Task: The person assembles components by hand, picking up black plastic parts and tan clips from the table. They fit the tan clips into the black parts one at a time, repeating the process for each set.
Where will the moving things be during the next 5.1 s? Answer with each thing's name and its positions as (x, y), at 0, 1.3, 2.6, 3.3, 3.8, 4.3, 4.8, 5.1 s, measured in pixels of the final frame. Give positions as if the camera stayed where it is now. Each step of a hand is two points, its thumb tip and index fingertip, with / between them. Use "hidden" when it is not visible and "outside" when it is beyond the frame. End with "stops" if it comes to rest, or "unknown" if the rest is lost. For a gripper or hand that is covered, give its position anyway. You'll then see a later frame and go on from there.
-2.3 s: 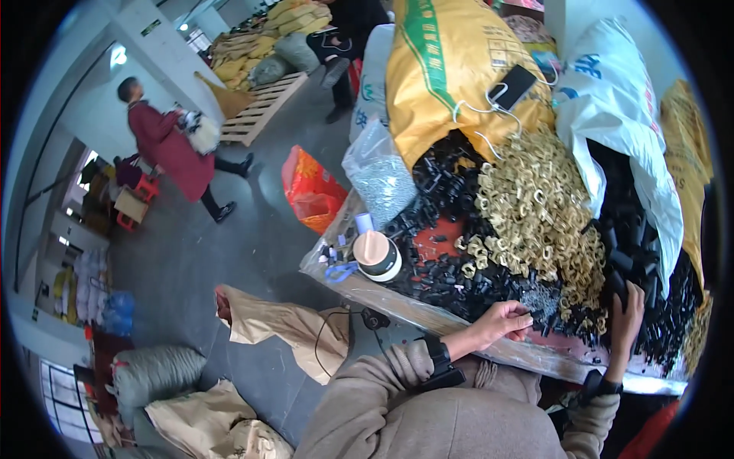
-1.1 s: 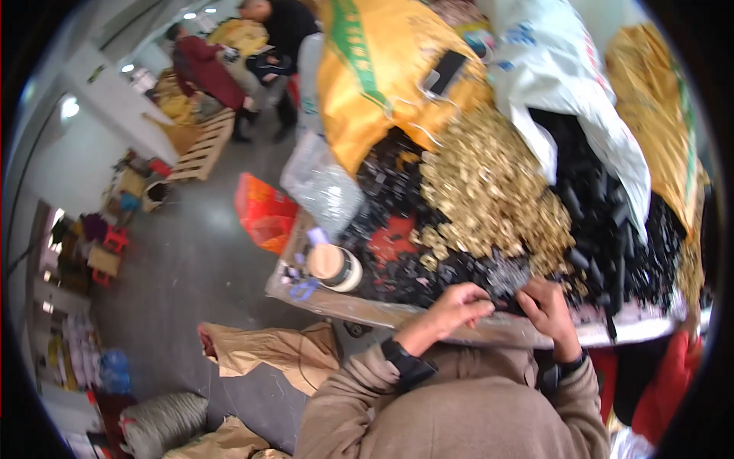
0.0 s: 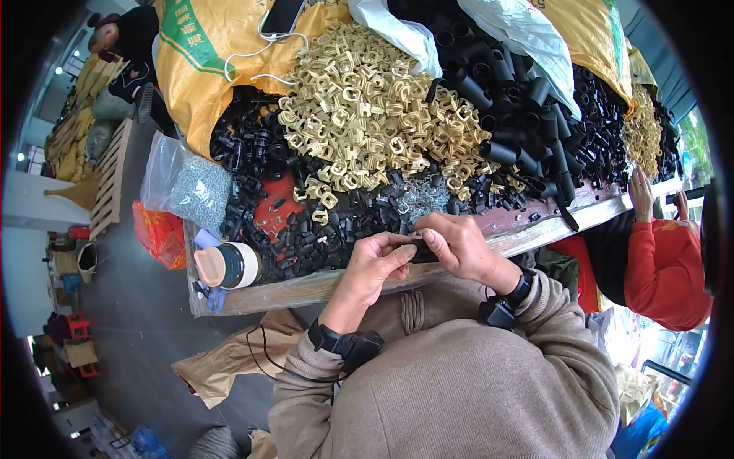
black plastic tube: (424, 248) (428, 250) (438, 246) (427, 270) hidden hidden hidden hidden
left hand: (412, 248)/(412, 242) (425, 255)/(415, 227) (433, 252)/(418, 216) (413, 203)/(426, 192) (295, 178)/(286, 178) (298, 176)/(292, 176) (290, 180)/(286, 170) (285, 185)/(282, 177)
right hand: (424, 238)/(420, 228) (450, 273)/(408, 217) (446, 252)/(418, 223) (430, 273)/(411, 257) (547, 278)/(538, 283) (519, 290)/(520, 289) (452, 235)/(453, 224) (442, 221)/(447, 220)

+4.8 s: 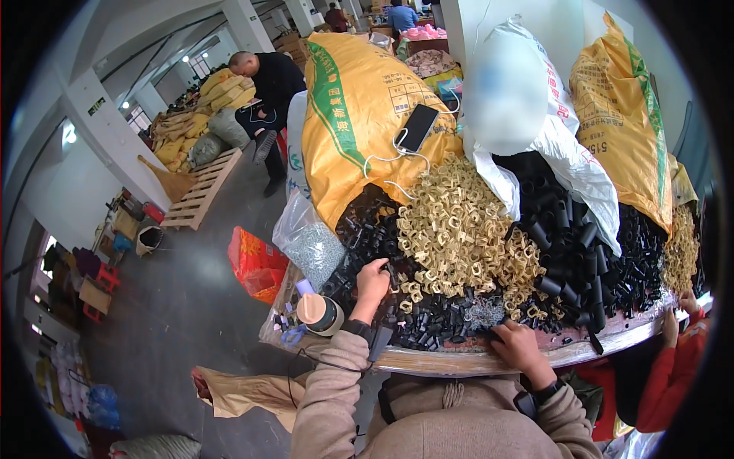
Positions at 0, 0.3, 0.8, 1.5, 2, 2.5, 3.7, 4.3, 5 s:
black plastic insert: (385, 270) (387, 270) (410, 319) (423, 327) (449, 333) (458, 330) (473, 326) (470, 320) (475, 330)
left hand: (385, 269)/(384, 260) (383, 271)/(382, 264) (409, 320)/(418, 308) (436, 335)/(434, 330) (464, 338)/(463, 331) (473, 333)/(471, 333) (485, 324)/(483, 322) (466, 319)/(476, 315) (466, 329)/(474, 329)
right hand: (497, 342)/(500, 333) (492, 330)/(496, 330) (492, 335)/(495, 333) (478, 337)/(480, 333) (483, 332)/(482, 334) (475, 334)/(474, 336) (492, 323)/(489, 328) (489, 320)/(486, 326) (480, 342)/(482, 336)

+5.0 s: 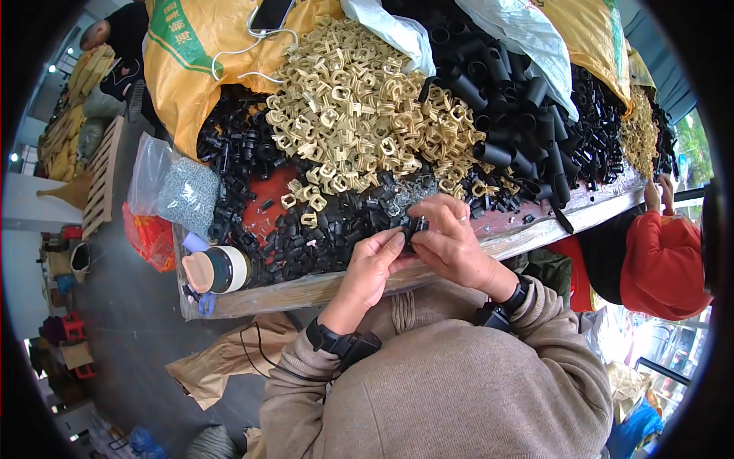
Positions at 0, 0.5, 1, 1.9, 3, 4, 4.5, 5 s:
black plastic insert: (411, 233) (415, 242) (384, 227) (373, 222) (390, 215) (402, 211) (402, 209) (392, 206)
left hand: (398, 234)/(409, 229) (411, 250)/(418, 243) (378, 239)/(384, 232) (365, 238)/(371, 230) (383, 227)/(389, 221) (392, 222)/(400, 213) (392, 219)/(398, 211) (381, 218)/(389, 212)
right hand: (422, 248)/(422, 241) (425, 259)/(425, 253) (471, 213)/(471, 204) (426, 189)/(426, 184) (428, 199)/(428, 189) (416, 216)/(413, 213) (419, 219)/(417, 218) (418, 220)/(420, 216)

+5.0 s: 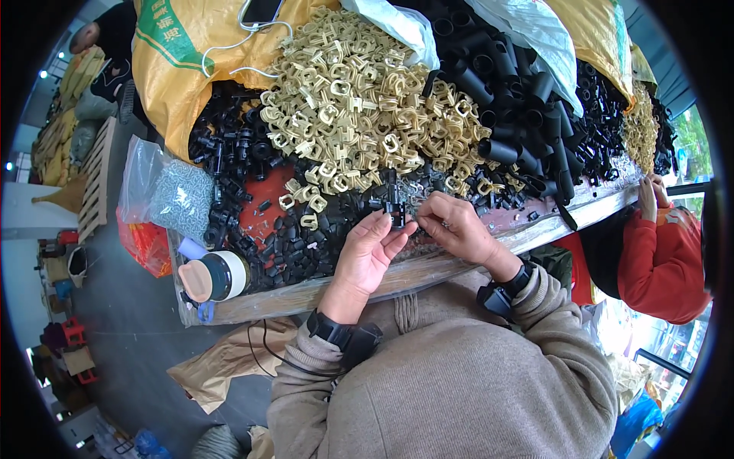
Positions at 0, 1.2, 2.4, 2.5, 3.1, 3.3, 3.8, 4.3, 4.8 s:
black plastic insert: (396, 207) (420, 227) (418, 230) (418, 229) (417, 227) (418, 227) (421, 233) (423, 227) (421, 217)
tan plastic clip: hidden hidden hidden hidden hidden hidden hidden (504, 185) (437, 228)
left hand: (385, 219)/(393, 213) (406, 241)/(412, 228) (404, 239)/(419, 230) (403, 237)/(418, 229) (406, 238)/(414, 231) (407, 236)/(414, 233) (410, 244)/(421, 240) (415, 239)/(425, 235) (410, 229)/(418, 217)
right hand: (423, 220)/(424, 216) (428, 215)/(429, 220) (428, 225)/(427, 231) (428, 223)/(428, 229) (426, 234)/(433, 229) (428, 237)/(434, 232) (430, 245)/(439, 235) (502, 188)/(505, 188) (440, 221)/(441, 224)

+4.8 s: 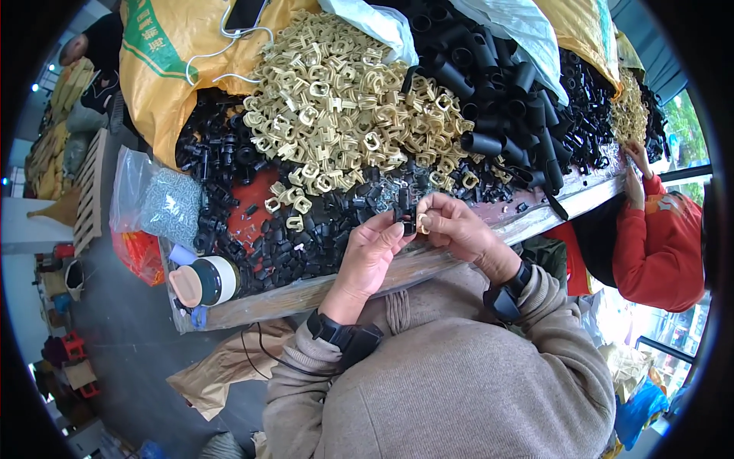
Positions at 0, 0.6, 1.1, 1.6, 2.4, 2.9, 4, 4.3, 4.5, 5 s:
black plastic insert: (405, 213) (401, 216) (416, 227) (411, 233) (410, 221) (442, 210) (444, 226) (433, 232) (418, 230) (428, 244)
tan plastic clip: (422, 224) (419, 228) (418, 238) (408, 240) (409, 230) (437, 219) (439, 233) (429, 240) (414, 239) (419, 248)
black plastic tube: (482, 143) (482, 143) (482, 143) (482, 143) (482, 143) (482, 143) (482, 143) (478, 137) (488, 140) (471, 240)
left hand: (394, 226)/(402, 214) (388, 226)/(402, 219) (408, 239)/(414, 232) (399, 240)/(409, 238) (401, 230)/(411, 227) (437, 220)/(436, 209) (434, 233)/(444, 235) (421, 239)/(430, 237) (411, 240)/(417, 231) (415, 252)/(419, 236)
right hand: (424, 217)/(426, 220) (424, 221)/(428, 218) (427, 232)/(432, 225) (474, 204)/(482, 192) (480, 188)/(482, 186) (451, 241)/(455, 233) (484, 196)/(491, 180) (484, 152)/(488, 128) (483, 158)/(491, 127) (482, 229)/(467, 229)

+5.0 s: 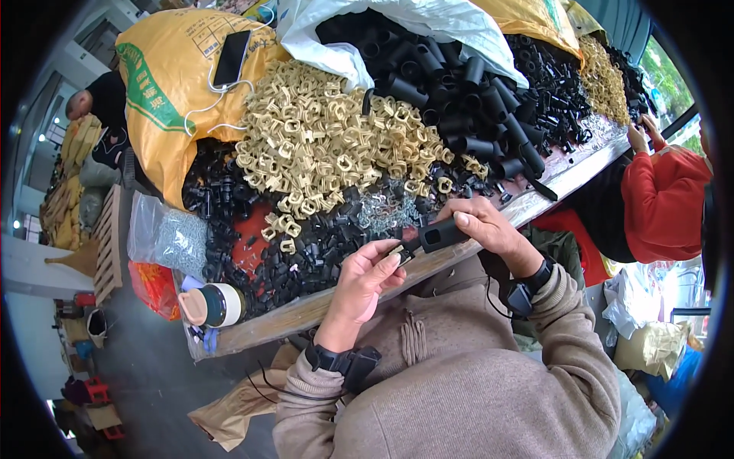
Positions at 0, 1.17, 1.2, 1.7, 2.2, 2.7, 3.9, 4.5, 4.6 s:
black plastic tube: (444, 234) (432, 273) (433, 271) (438, 276) (445, 267) (519, 277) hidden hidden hidden
black plastic insert: hidden hidden hidden hidden hidden hidden (318, 251) (370, 265) (370, 263)
left hand: (393, 256)/(399, 243) (405, 265)/(404, 251) (406, 265)/(404, 250) (423, 281)/(409, 248) (436, 280)/(415, 239) (374, 256)/(359, 228) (307, 252)/(314, 242) (364, 266)/(373, 261) (363, 264)/(374, 261)
right hand: (452, 221)/(444, 227) (434, 274)/(419, 249) (437, 277)/(416, 247) (458, 299)/(404, 265) (465, 278)/(422, 250) (528, 271)/(513, 258) (423, 235)/(430, 234) stops

